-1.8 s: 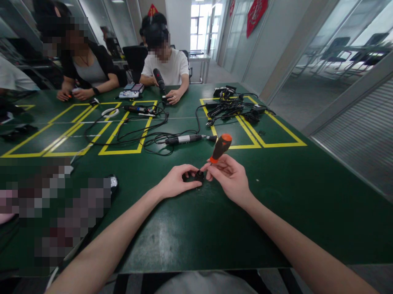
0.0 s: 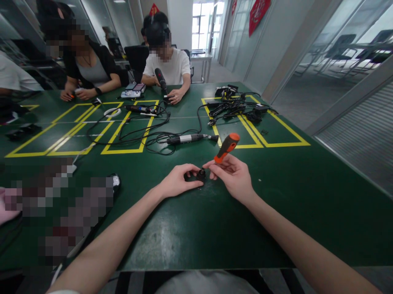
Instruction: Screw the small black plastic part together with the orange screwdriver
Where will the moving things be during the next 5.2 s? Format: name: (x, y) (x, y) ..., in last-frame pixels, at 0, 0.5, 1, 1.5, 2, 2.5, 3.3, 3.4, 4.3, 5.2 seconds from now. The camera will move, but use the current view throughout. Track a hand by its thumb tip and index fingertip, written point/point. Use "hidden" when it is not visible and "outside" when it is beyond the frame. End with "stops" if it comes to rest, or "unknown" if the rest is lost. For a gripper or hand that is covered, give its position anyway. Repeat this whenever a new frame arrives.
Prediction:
orange and black screwdriver: (223, 151) (222, 154) (218, 149) (219, 154) (220, 156) (217, 152) (220, 157) (217, 157) (221, 152) (219, 153)
right hand: (209, 166)/(213, 165) (208, 168)/(208, 168) (210, 164)/(203, 164) (206, 169)/(208, 169) (207, 169)/(207, 170) (211, 166)/(205, 168) (207, 170)/(209, 172) (207, 170)/(209, 174) (211, 167)/(208, 168) (209, 166)/(210, 169)

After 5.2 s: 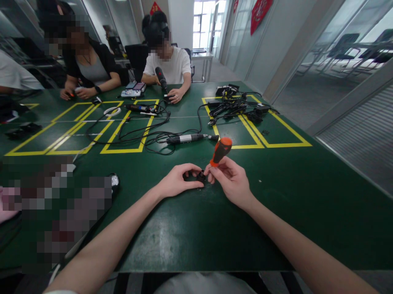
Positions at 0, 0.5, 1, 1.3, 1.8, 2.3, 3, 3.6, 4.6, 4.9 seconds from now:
left hand: (204, 186)/(202, 176) (202, 187)/(202, 177) (193, 180)/(201, 174) (196, 176)/(201, 172) (197, 173)/(201, 172) (198, 179)/(202, 176) (197, 182)/(202, 176) (202, 186)/(203, 175) stops

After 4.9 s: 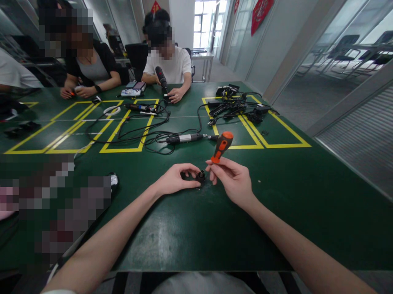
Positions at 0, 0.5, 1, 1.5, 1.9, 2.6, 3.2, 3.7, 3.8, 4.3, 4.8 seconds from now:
orange and black screwdriver: (220, 149) (221, 153) (221, 155) (217, 153) (223, 153) stops
right hand: (210, 165)/(206, 168) (209, 167)/(210, 168) (206, 171)/(209, 170) (210, 167)/(205, 169) (208, 167)/(212, 169) (207, 170)/(211, 174) (209, 168)/(211, 171) (209, 169)/(212, 171) (209, 169)/(211, 172) (207, 170)/(211, 171) (209, 168)/(210, 168)

